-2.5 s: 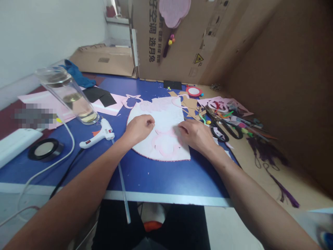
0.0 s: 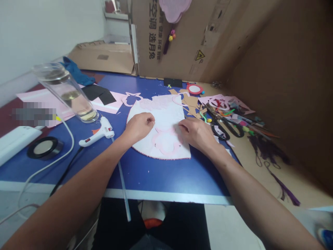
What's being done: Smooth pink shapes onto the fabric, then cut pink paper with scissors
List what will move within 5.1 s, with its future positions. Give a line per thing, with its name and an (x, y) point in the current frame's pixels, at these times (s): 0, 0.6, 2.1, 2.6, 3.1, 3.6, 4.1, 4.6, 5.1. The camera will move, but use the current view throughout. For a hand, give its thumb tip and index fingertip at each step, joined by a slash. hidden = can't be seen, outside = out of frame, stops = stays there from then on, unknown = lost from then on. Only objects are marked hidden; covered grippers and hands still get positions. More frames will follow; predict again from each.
clear pen with green grip: hidden hidden hidden hidden (202, 113) (207, 101) (213, 94) (201, 108) (199, 108)
left hand: (150, 123)/(154, 124) (150, 123)/(154, 124) (150, 123)/(154, 124) (150, 123)/(153, 125) (151, 123)/(153, 124) (151, 123)/(154, 125) (151, 123)/(154, 125) (152, 124)/(154, 125) (171, 147)/(175, 140)
right hand: (184, 126)/(180, 130) (184, 126)/(180, 130) (184, 127)/(181, 131) (218, 109)/(213, 107) (204, 115)/(203, 115) (210, 111)/(209, 104) (205, 108)/(207, 106) (191, 117)/(195, 114) (190, 117)/(193, 114)

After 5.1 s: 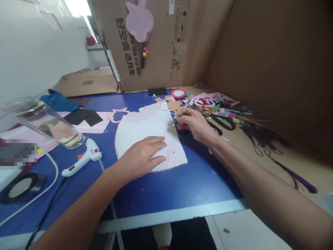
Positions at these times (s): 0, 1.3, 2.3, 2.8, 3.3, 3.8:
clear pen with green grip: (183, 111) (181, 111) (182, 112) (185, 120) (179, 128) (172, 125)
left hand: (164, 157)/(167, 147) (160, 156)/(169, 154) stops
right hand: (176, 121)/(179, 117) (175, 122)/(178, 117) (173, 122)/(176, 118) (175, 121)/(173, 120) (182, 124)/(174, 121) (174, 119)/(170, 115)

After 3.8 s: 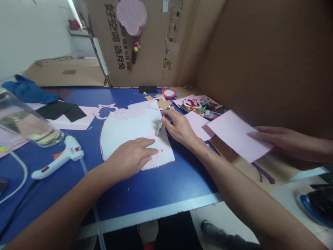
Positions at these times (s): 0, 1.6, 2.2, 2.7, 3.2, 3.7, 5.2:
clear pen with green grip: (161, 125) (209, 109) hidden hidden hidden hidden hidden
pink paper sheet: (239, 135) (239, 135) (221, 147) (222, 142) (192, 114) (168, 91) (107, 116)
pink paper sheet: (198, 126) (198, 126) (198, 126) (198, 126) (198, 126) hidden (145, 120)
left hand: (148, 155)/(158, 153) (148, 154)/(158, 148) (149, 147)/(155, 142) (147, 143)/(153, 140) (144, 137)/(148, 133) (139, 129)/(139, 125) (97, 113)/(101, 106)
right hand: (163, 119)/(160, 115) (214, 113)/(211, 110) (218, 140)/(219, 129) (226, 132)/(228, 131) (204, 108)/(209, 108) (185, 92)/(186, 92) (155, 130)/(157, 133)

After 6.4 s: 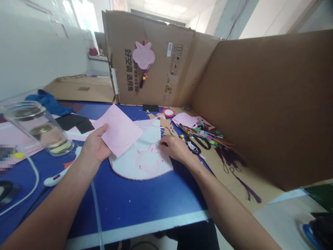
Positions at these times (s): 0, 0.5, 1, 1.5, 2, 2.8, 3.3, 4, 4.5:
white fabric piece with red edge: (144, 151) (156, 131) (161, 85) (127, 88) (133, 95) (125, 116) stops
pink rabbit outline cutout: (150, 160) (167, 128) (159, 83) (104, 132) stops
pink paper sheet: (118, 130) (121, 131) (143, 167) (143, 166) (144, 167) (144, 161) stops
left hand: (108, 126)/(111, 120) (113, 126)/(118, 121) (146, 155)/(146, 155) (146, 154)/(146, 153) (146, 155)/(145, 153) (145, 153)/(147, 150) (143, 151)/(144, 146) stops
right hand: (163, 145)/(160, 147) (172, 109)/(174, 111) (177, 55)/(178, 58) (136, 64)/(136, 65) (132, 74)/(134, 77) (170, 131)/(167, 129) (173, 142)/(171, 140) (188, 126)/(188, 125) (186, 125)/(191, 122)

